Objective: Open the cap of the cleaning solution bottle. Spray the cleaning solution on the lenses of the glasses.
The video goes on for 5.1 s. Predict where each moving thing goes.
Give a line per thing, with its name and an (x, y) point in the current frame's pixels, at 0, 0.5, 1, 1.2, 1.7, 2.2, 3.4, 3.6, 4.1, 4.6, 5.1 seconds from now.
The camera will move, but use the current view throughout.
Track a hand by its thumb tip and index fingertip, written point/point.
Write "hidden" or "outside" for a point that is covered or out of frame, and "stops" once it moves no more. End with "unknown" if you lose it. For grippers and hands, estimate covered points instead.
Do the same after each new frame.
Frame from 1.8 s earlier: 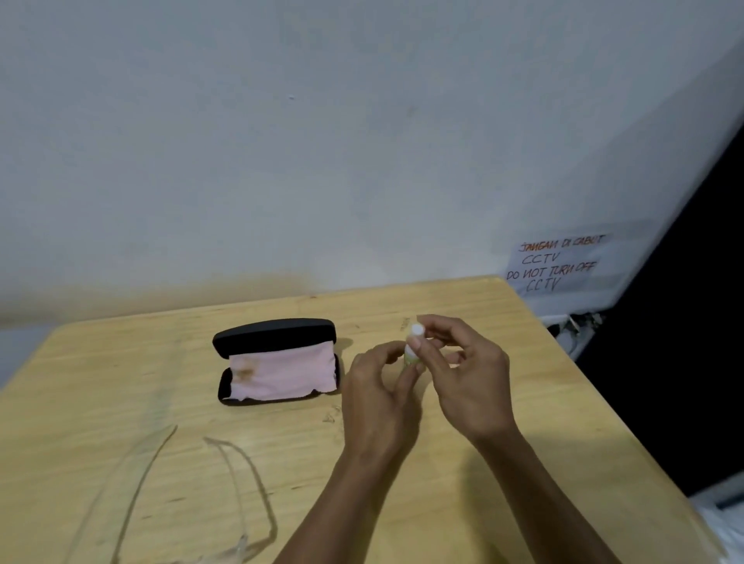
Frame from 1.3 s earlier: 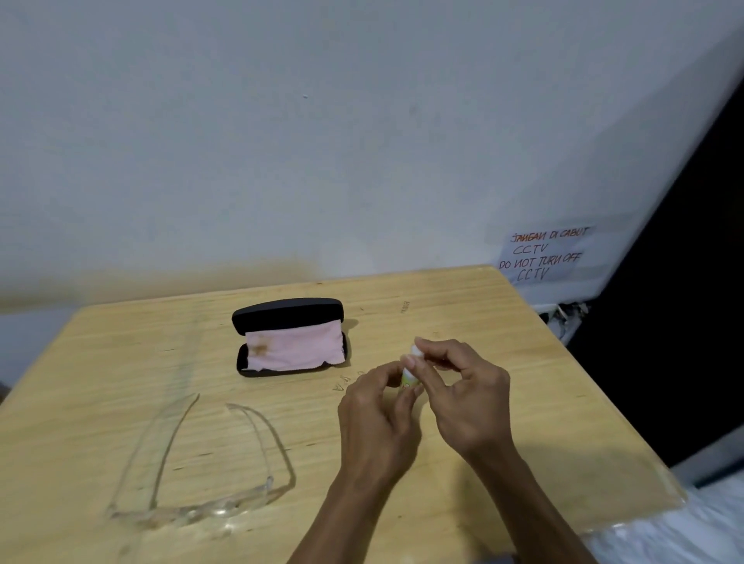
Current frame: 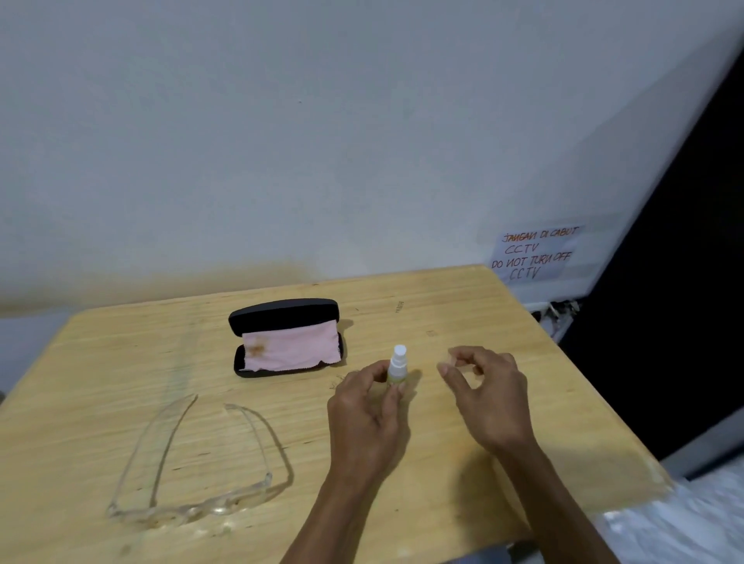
small spray bottle with green label: (398, 370) (395, 371) (397, 377) (395, 375) (377, 399) (355, 433) (326, 428) (315, 394) (282, 379) (290, 452) (294, 439)
clear-framed glasses: (195, 488) (195, 488) (195, 488) (195, 488) (195, 488) (212, 474) (216, 375) (216, 374) (211, 376) (203, 347) (206, 332)
left hand: (396, 387)/(395, 364) (396, 386)/(392, 364) (397, 407)/(374, 367) (353, 449)/(338, 411) (204, 510)/(202, 490) (208, 487)/(200, 497) (196, 373)/(193, 393) (199, 363)/(196, 388) (191, 360)/(195, 369) (178, 333)/(175, 367) (180, 315)/(174, 353)
right hand: (441, 366)/(447, 352) (440, 373)/(445, 355) (400, 373)/(412, 337) (390, 381)/(401, 345) (375, 395)/(386, 355) (351, 431)/(368, 382) (298, 387)/(288, 329) (274, 383)/(262, 318) (240, 347)/(226, 310) (239, 430)/(221, 375) (248, 421)/(231, 378)

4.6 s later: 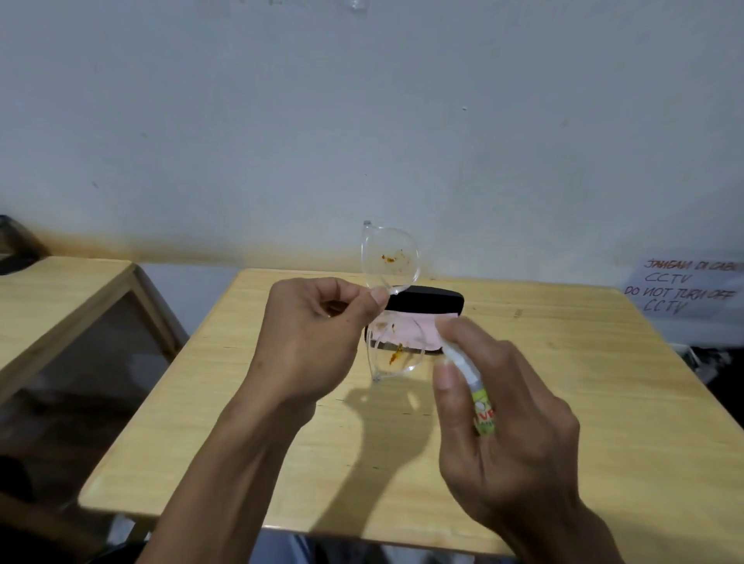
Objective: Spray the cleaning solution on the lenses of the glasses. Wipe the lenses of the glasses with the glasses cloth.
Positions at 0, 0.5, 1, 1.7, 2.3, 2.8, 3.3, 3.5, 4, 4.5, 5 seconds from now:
small spray bottle with green label: (475, 395) (470, 390) (477, 373) (476, 334) (466, 317) (532, 350) (542, 345) stops
clear-framed glasses: (391, 302) (401, 291) (399, 298) (396, 307) (396, 310) (390, 319) (385, 330) (383, 332) (365, 332) (357, 326) (379, 346)
pink glasses cloth: (410, 330) (410, 330) (410, 330) (410, 330) (410, 330) (410, 330) (410, 330) (410, 330) (410, 330) (414, 330) (446, 331)
left hand: (384, 286)/(380, 311) (394, 271)/(391, 298) (391, 291)/(388, 307) (384, 306)/(381, 320) (384, 306)/(381, 320) (378, 316)/(377, 331) (374, 327)/(373, 338) (373, 329)/(372, 342) (359, 329)/(357, 342) (351, 327)/(350, 339) (377, 338)/(374, 350)
right hand: (449, 363)/(446, 317) (446, 362)/(443, 323) (460, 334)/(438, 318) (466, 290)/(447, 274) (455, 272)/(439, 257) (529, 332)/(545, 310) (537, 332)/(551, 316) (536, 332)/(556, 314) (450, 321)/(450, 313) (445, 318)/(447, 321) (441, 284)/(450, 295)

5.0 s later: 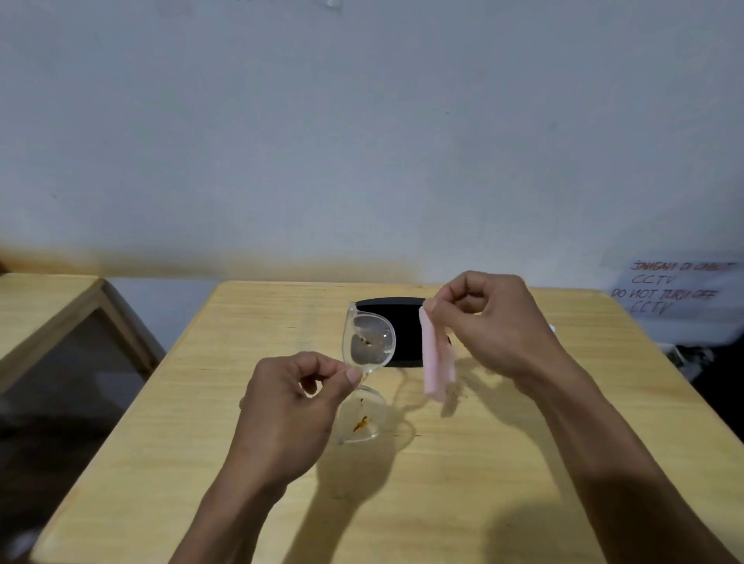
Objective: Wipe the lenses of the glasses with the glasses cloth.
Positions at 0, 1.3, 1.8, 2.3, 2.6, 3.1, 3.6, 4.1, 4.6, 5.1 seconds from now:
clear-framed glasses: (364, 376) (386, 392) (390, 395) (394, 395) (393, 386) (397, 379) (403, 386) (398, 382) (397, 381) (392, 382)
pink glasses cloth: (436, 354) (413, 379) (408, 374) (418, 384) (414, 368) (417, 359) stops
left hand: (362, 364)/(359, 378) (400, 374)/(398, 384) (392, 368)/(394, 379) (391, 372)/(386, 396) (392, 358)/(395, 361) (393, 352)/(396, 356) (397, 361)/(400, 386) (394, 349)/(388, 379) (395, 351)/(385, 382) (398, 353)/(405, 357)
right hand: (428, 302)/(438, 313) (407, 353)/(400, 338) (393, 361)/(391, 338) (403, 358)/(405, 341) (397, 356)/(407, 340) (393, 350)/(403, 331) (394, 321)/(406, 311) (393, 329)/(404, 318) (390, 340)/(407, 331) (410, 318)/(420, 311)

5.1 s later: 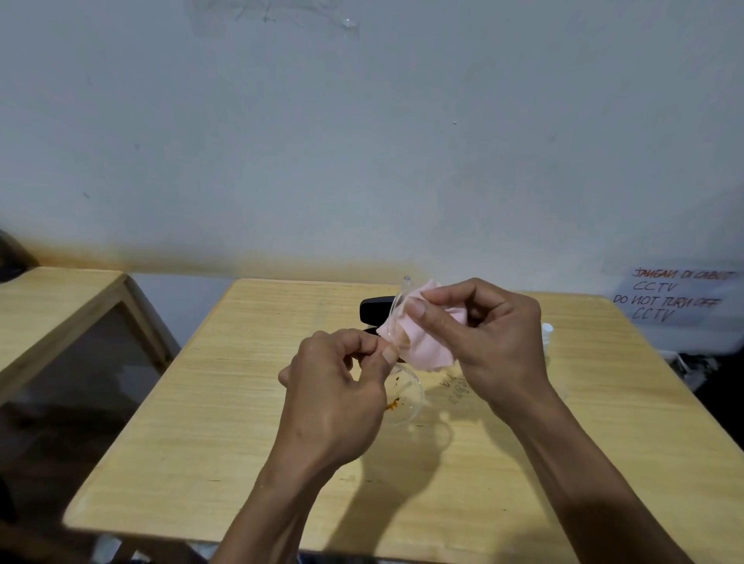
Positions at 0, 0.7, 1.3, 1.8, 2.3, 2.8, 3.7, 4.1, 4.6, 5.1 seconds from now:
clear-framed glasses: (398, 363) (405, 358) (404, 329) (378, 307) (399, 304) (395, 298) (395, 297) (396, 298) (393, 297) (387, 283)
pink glasses cloth: (421, 328) (410, 318) (422, 332) (440, 348) (415, 362) (411, 359) (410, 361) (409, 356) (401, 354) (400, 357)
left hand: (403, 337)/(410, 341) (401, 338)/(403, 360) (405, 316)/(403, 325) (364, 301)/(372, 314) (392, 299)/(394, 311) (388, 290)/(387, 307) (387, 291)/(387, 311) (390, 291)/(394, 313) (386, 295)/(391, 314) (378, 274)/(380, 291)
right hand: (415, 308)/(424, 302) (401, 294)/(416, 291) (409, 319)/(424, 317) (444, 347)/(453, 340) (401, 347)/(413, 342) (395, 344)/(407, 340) (400, 350)/(403, 332) (403, 329)/(405, 312) (392, 324)/(403, 312) (393, 343)/(406, 335)

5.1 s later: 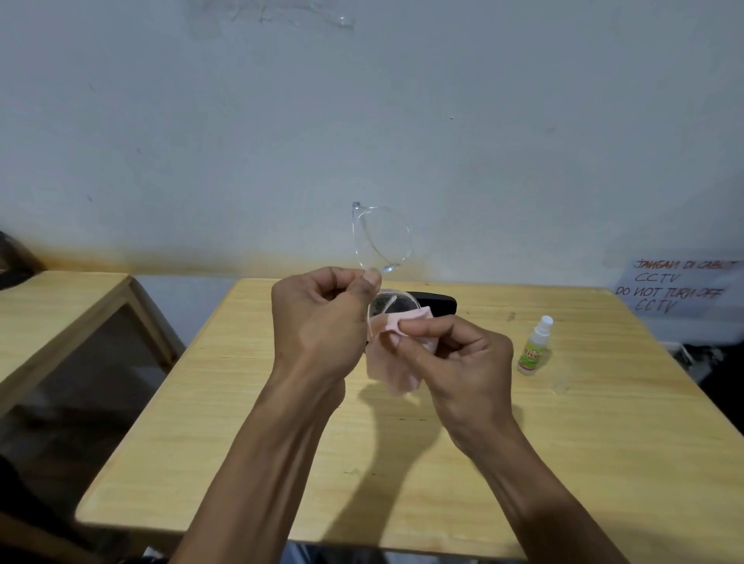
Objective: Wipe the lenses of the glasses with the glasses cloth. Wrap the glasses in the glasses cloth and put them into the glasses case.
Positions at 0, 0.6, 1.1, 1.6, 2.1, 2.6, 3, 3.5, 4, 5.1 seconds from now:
clear-framed glasses: (385, 278) (383, 279) (393, 291) (395, 294) (374, 300) (312, 382) (324, 417) (339, 424) stops
pink glasses cloth: (399, 350) (406, 338) (405, 347) (400, 353) (420, 358) (453, 395) (466, 416) (454, 421) (443, 435) (451, 378)
left hand: (376, 269)/(377, 286) (377, 272)/(376, 291) (385, 286)/(387, 306) (384, 287)/(387, 307) (362, 291)/(363, 310) (304, 352)/(304, 376) (311, 398)/(313, 407) (359, 414)/(343, 380) (426, 417)/(421, 426) (394, 315)/(383, 352)
right hand: (392, 337)/(405, 328) (410, 323)/(420, 310) (398, 321)/(410, 310) (390, 328)/(402, 319) (416, 343)/(431, 334) (459, 367)/(469, 342) (471, 384)/(478, 363) (459, 385)/(460, 374) (454, 398)/(448, 393) (517, 332)/(507, 343)

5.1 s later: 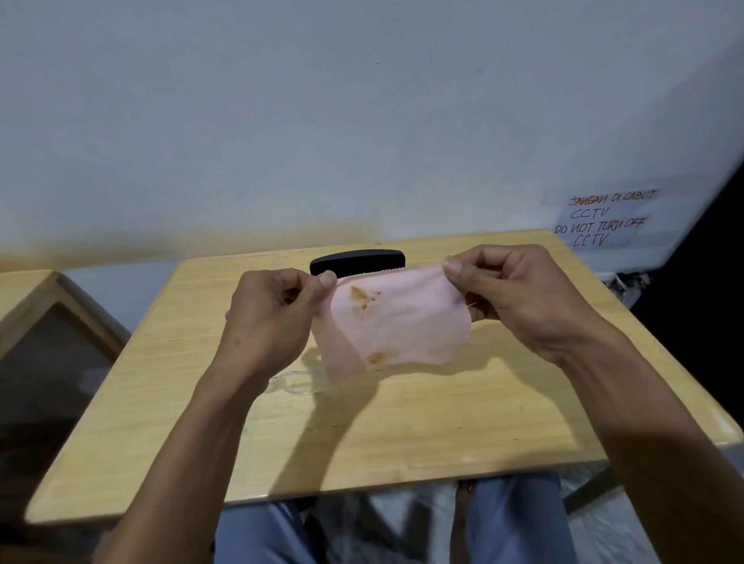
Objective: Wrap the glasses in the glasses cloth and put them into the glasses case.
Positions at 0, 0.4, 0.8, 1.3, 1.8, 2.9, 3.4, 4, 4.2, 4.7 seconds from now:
pink glasses cloth: (392, 321) (397, 323) (390, 318) (389, 309) (437, 351) (405, 360) (405, 330) (405, 293) (408, 355) (411, 378)
left hand: (330, 268)/(326, 306) (338, 290)/(338, 299) (325, 258)/(318, 297) (321, 258)/(316, 294) (436, 326)/(397, 318) (360, 336)/(355, 353) (350, 308)/(347, 320) (348, 280)/(351, 293) (342, 417)/(358, 407) (368, 431)/(372, 437)
right hand: (448, 268)/(441, 280) (447, 257)/(452, 270) (448, 257)/(454, 273) (456, 262)/(457, 271) (404, 272)/(409, 265) (446, 290)/(447, 297) (468, 282)/(470, 289) (480, 277)/(481, 278) (481, 385)/(479, 382) (483, 424)/(481, 422)

